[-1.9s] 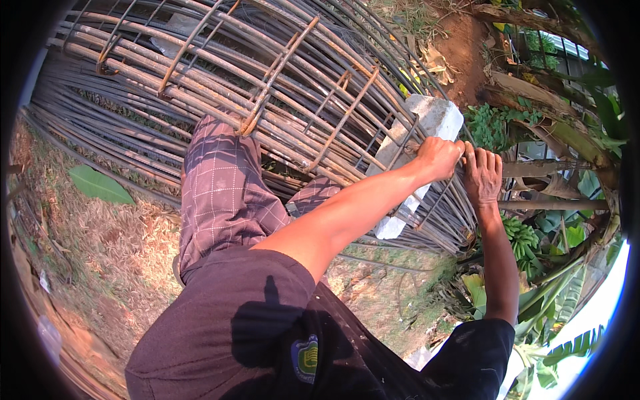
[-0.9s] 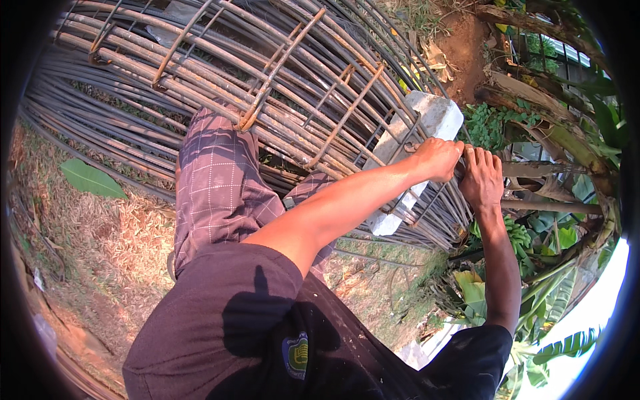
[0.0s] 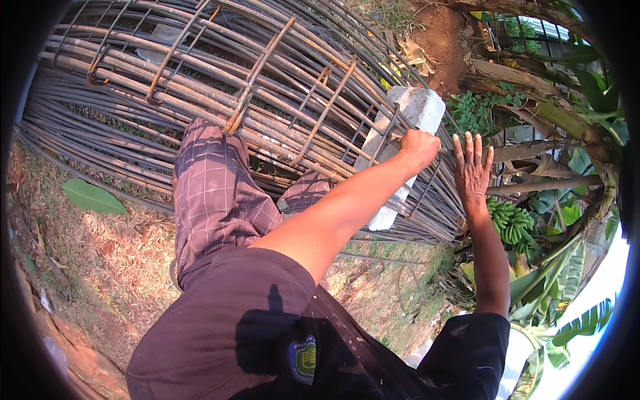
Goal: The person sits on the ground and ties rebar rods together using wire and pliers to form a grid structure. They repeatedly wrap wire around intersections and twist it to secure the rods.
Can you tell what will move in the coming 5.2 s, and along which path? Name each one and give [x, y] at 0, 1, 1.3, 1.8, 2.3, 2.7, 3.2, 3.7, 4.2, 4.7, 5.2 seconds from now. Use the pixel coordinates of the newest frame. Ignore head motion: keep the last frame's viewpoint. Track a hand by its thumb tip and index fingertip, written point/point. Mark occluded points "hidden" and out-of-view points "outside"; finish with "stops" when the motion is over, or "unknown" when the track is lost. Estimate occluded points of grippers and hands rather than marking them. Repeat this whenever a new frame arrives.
rusty steel pliers: [441, 147] [444, 140] [435, 130] [437, 140] [444, 146] [441, 156] [358, 209] [296, 232] [119, 138] [134, 82] [191, 73]
left hand: [429, 149]/[427, 151] [426, 146]/[424, 143] [421, 138]/[419, 134] [426, 150]/[423, 144] [436, 152]/[440, 143] [431, 166]/[428, 159] [367, 226]/[361, 204] [278, 251]/[292, 213] [119, 142]/[118, 97] [151, 77]/[151, 58] [194, 137]/[173, 103]
right hand: [457, 161]/[456, 136] [524, 220]/[543, 218] [528, 222]/[555, 237] [448, 138]/[449, 125] [448, 149]/[454, 136] [444, 163]/[449, 162] [363, 243]/[354, 231] [320, 220]/[312, 216] [323, 224]/[317, 217] [320, 223]/[313, 215] [312, 233]/[304, 221]

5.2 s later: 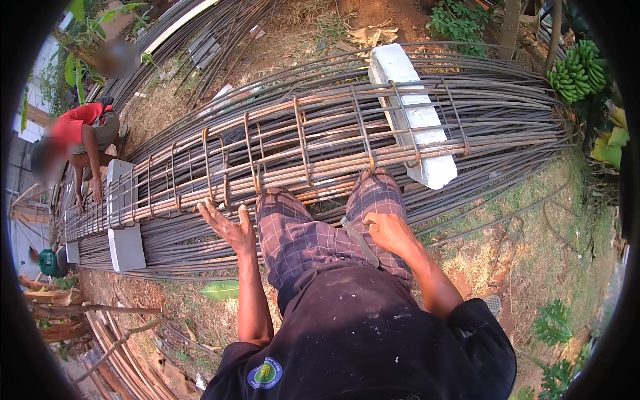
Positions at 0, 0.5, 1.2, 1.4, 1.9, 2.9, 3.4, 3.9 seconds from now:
short piece of thin tie wire: hidden [339, 229] [320, 184] [315, 173] [304, 147] [304, 148] [300, 145] [314, 149]
left hand: [245, 208]/[218, 197] [330, 239]/[331, 233] [295, 167]/[293, 161] [300, 162]/[295, 160] [301, 157]/[296, 161] [304, 153]/[304, 151] [308, 151]/[307, 146] [305, 150]/[304, 143]
right hand: [375, 226]/[367, 221] [349, 244]/[346, 232] [341, 146]/[337, 143] [316, 133]/[317, 134] [308, 139]/[315, 134] [305, 146]/[312, 148] [304, 144]/[306, 142] [325, 155]/[330, 153]

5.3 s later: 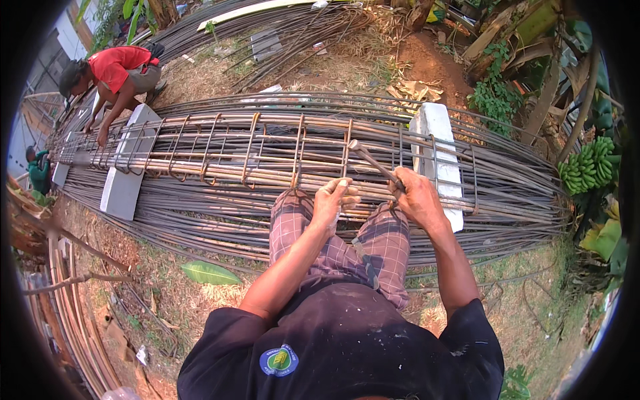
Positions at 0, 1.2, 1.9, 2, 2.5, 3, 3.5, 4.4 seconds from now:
rusty steel pliers: [379, 167] [382, 159] [397, 164] [409, 163] [411, 134] [405, 141] [409, 137] [407, 134]
short piece of thin tie wire: [346, 180] [364, 174] hidden hidden hidden hidden hidden hidden
left hand: [343, 181]/[350, 181] [376, 177]/[378, 176] [375, 192]/[362, 174] [382, 180]/[369, 158] [395, 148]/[391, 140] [394, 151]/[391, 145] [395, 152]/[391, 138] [393, 146]/[389, 140]
right hand: [396, 189]/[393, 180] [390, 151]/[393, 151] [383, 162]/[402, 165] [386, 161]/[400, 170] [410, 133]/[397, 124] [408, 158]/[408, 137] [410, 139]/[404, 133] [401, 129]/[400, 124]

